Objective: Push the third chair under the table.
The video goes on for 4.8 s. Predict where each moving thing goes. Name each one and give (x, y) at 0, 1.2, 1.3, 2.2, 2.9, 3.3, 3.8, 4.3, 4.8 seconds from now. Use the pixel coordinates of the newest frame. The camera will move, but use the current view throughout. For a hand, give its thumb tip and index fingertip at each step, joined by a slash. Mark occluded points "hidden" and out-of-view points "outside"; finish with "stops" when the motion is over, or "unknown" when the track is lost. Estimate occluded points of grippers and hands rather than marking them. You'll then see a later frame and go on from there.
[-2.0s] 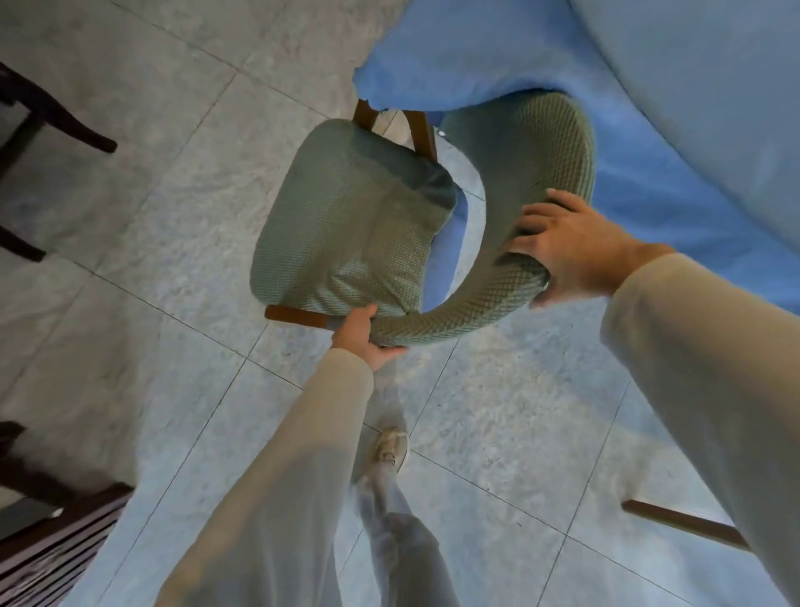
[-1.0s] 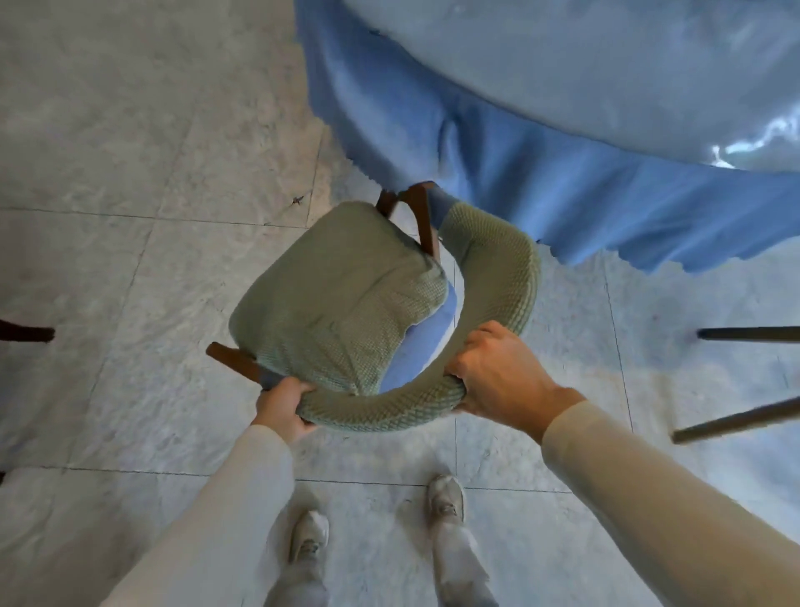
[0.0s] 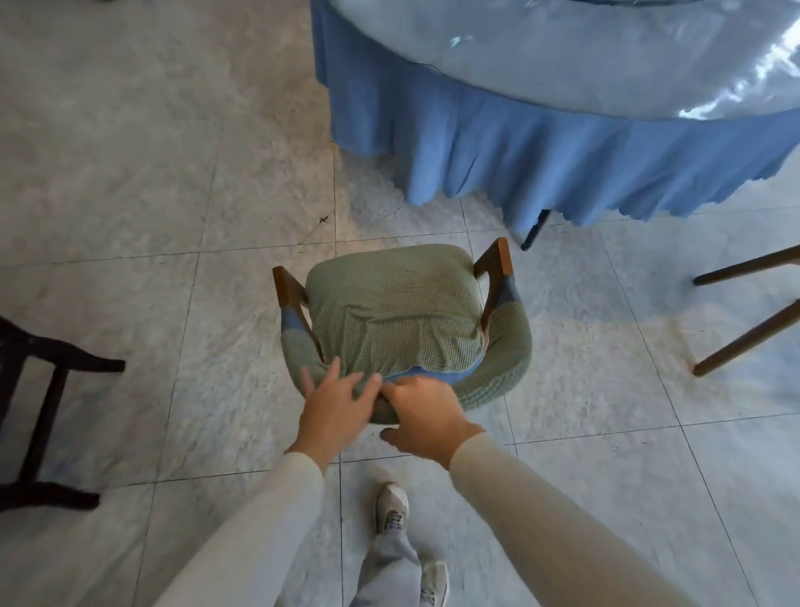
green cushioned wooden armchair: (400, 328) (376, 232) (373, 217) (399, 111) (383, 55) (379, 51) (372, 48) outside outside
left hand: (382, 372)/(370, 372) (351, 292)/(341, 299) (346, 275)/(335, 282) (365, 134)/(364, 140) (377, 80)/(387, 17) (373, 70)/(390, 23) (374, 67)/(384, 21) outside outside
right hand: (384, 426)/(384, 393) (385, 300)/(403, 294) (377, 285)/(397, 278) (385, 159)/(403, 154) (391, 96)/(422, 35) (386, 82)/(416, 30) (379, 75)/(420, 30) (468, 3)/outside outside

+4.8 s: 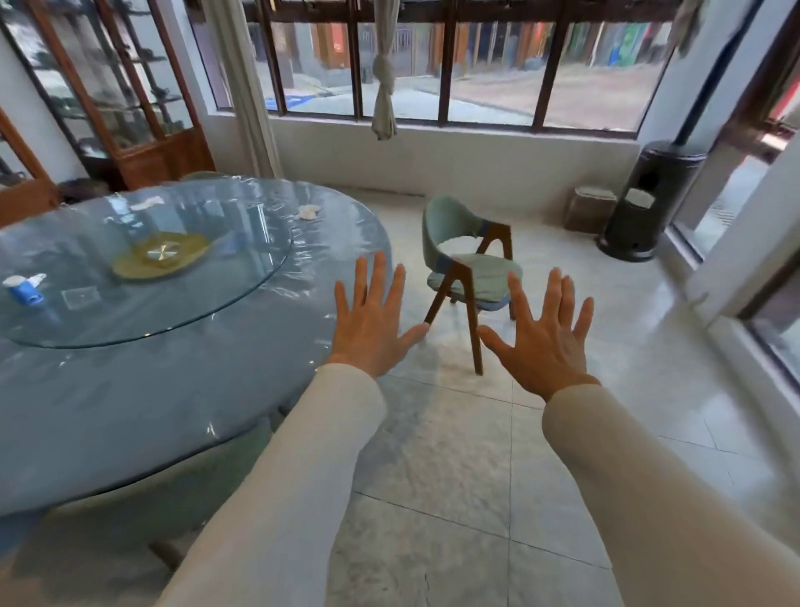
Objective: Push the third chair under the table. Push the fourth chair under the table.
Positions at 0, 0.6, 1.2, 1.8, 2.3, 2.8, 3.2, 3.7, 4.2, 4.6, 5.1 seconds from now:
left hand: (426, 320)/(398, 261) (553, 276)/(530, 221) (550, 201)/(534, 167) (565, 178)/(547, 155) (552, 164)/(534, 147) (549, 142)/(534, 128) (532, 141)/(517, 131) (494, 147)/(477, 141) (454, 157)/(441, 155) (478, 189)/(481, 198) (494, 216)/(508, 224)
right hand: (481, 327)/(517, 273) (624, 288)/(671, 247) (600, 201)/(630, 175) (606, 169)/(621, 150) (586, 154)/(595, 140) (568, 130)/(575, 118) (547, 130)/(548, 121) (503, 134)/(496, 126) (457, 140)/(443, 132) (468, 171)/(454, 170) (464, 195)/(455, 208)

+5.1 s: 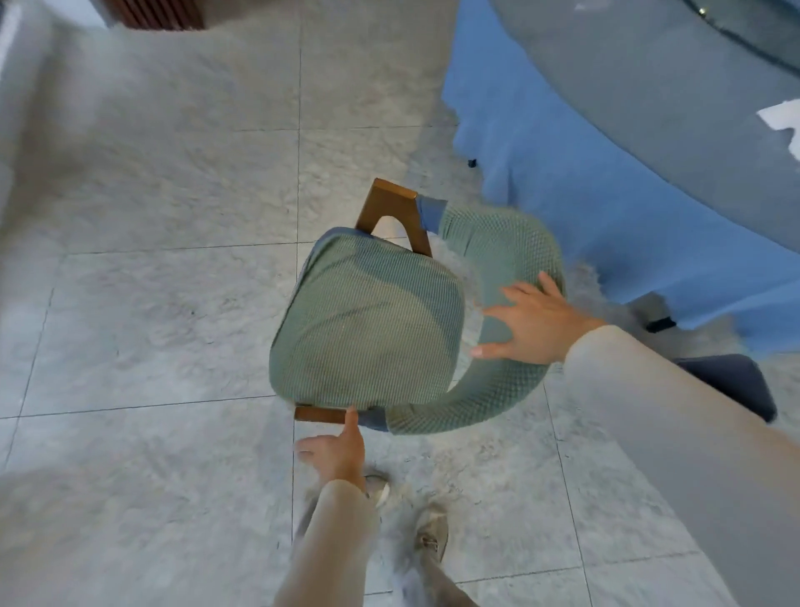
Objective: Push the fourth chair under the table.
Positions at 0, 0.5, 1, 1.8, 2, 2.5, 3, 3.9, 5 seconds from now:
green cushioned wooden armchair: (406, 319) (420, 325) (428, 307) (443, 267) (439, 260) (435, 274) (414, 289) (470, 196) (558, 140)
left hand: (355, 403)/(309, 440) (378, 410)/(340, 411) (344, 367)/(303, 367) (371, 222)/(368, 216) (411, 264)/(398, 267) (405, 332)/(394, 312) (356, 329)/(344, 305) (422, 223)/(419, 204) (543, 139)/(594, 76)
right hand: (475, 349)/(481, 311) (542, 378)/(510, 340) (533, 359)/(515, 360) (366, 323)/(382, 310) (388, 326)/(405, 311) (418, 342)/(450, 342) (367, 345)/(396, 354) (431, 235)/(451, 247) (555, 144)/(629, 93)

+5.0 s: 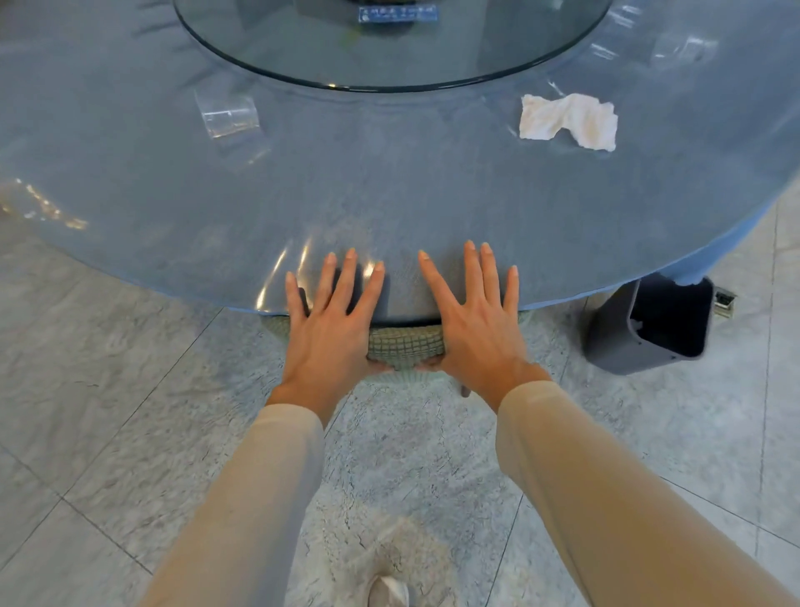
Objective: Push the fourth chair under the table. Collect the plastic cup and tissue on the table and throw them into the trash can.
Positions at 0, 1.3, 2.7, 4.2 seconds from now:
clear plastic cup: (229, 116) (229, 116) (229, 116) (283, 66)

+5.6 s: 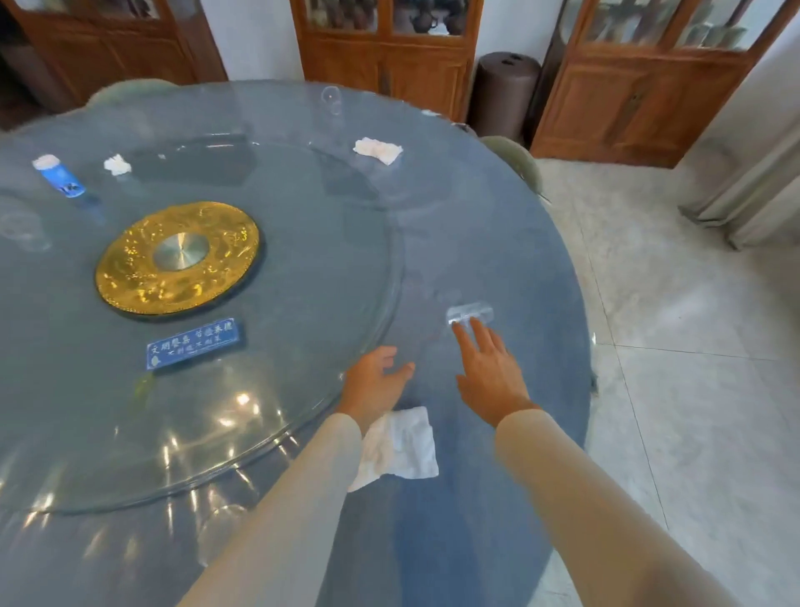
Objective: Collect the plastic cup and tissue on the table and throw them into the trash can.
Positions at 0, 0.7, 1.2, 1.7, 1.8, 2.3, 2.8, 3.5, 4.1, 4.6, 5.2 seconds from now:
clear plastic cup: (222, 532) (222, 532) (222, 532) (222, 532) (222, 532) (176, 561) (236, 544) (224, 531) (224, 531) (232, 531) (264, 524)
clear plastic cup: (470, 314) (459, 326) (438, 333) (307, 372) (276, 402) (217, 522) (232, 545) (223, 530) (223, 530) (230, 528) (264, 521)
crumpled white tissue: (400, 447) (400, 447) (400, 447) (400, 447) (400, 447) (400, 447) (400, 447) (388, 444) (347, 480) outside outside
left hand: (412, 367)/(397, 353) (458, 328)/(454, 318) (438, 335)/(438, 325) (288, 378)/(282, 368) (242, 409)/(240, 401) (175, 559)/(173, 537) (205, 562)/(196, 547) (281, 473)/(281, 459) (339, 479)/(329, 463) outside outside
right hand: (465, 375)/(459, 322) (470, 338)/(471, 311) (438, 345)/(445, 315) (298, 400)/(314, 362) (259, 435)/(282, 379) (179, 577)/(213, 477) (196, 586)/(217, 537) (349, 467)/(360, 427) (352, 478)/(343, 475) (205, 583)/(211, 485) (210, 602)/(257, 517)

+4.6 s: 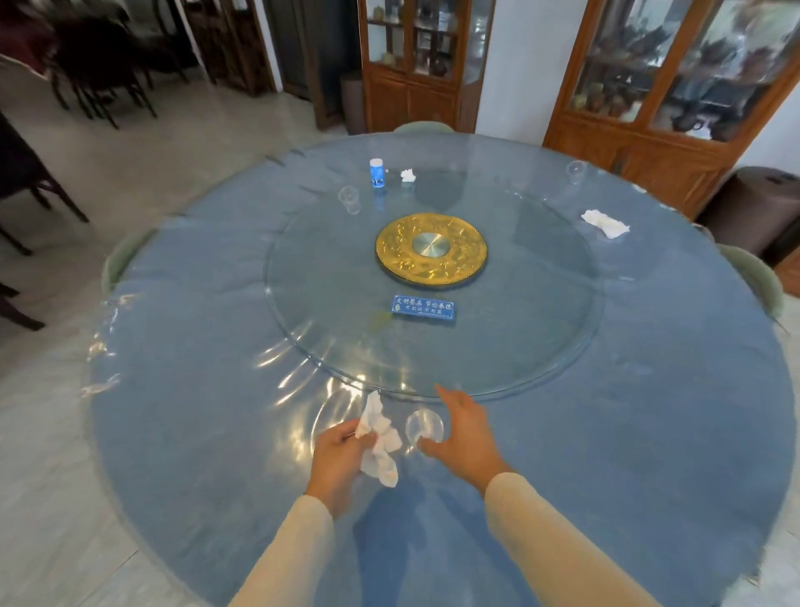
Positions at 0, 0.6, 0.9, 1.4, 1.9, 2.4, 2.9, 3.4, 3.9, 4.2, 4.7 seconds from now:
clear plastic cup: (425, 431) (454, 436) (573, 477) outside outside outside outside outside (724, 173) (658, 175) (610, 191)
clear plastic cup: (425, 428) (455, 434) (574, 474) outside outside outside outside outside (724, 172) (657, 174) (610, 191)
crumpled white tissue: (379, 439) (358, 438) (512, 469) outside outside outside outside outside (713, 192) (671, 188) (641, 190)
left hand: (378, 440)/(384, 432) (355, 432)/(360, 426) (510, 465)/(515, 459) outside outside outside outside outside (710, 193)/(706, 192) (666, 188)/(665, 186) (638, 187)/(636, 187)
right hand: (418, 443)/(436, 391) (429, 451)/(462, 425) (558, 497)/(594, 468) outside outside outside outside outside (755, 169)/(737, 159) (684, 170)/(666, 161) (635, 181)/(614, 175)

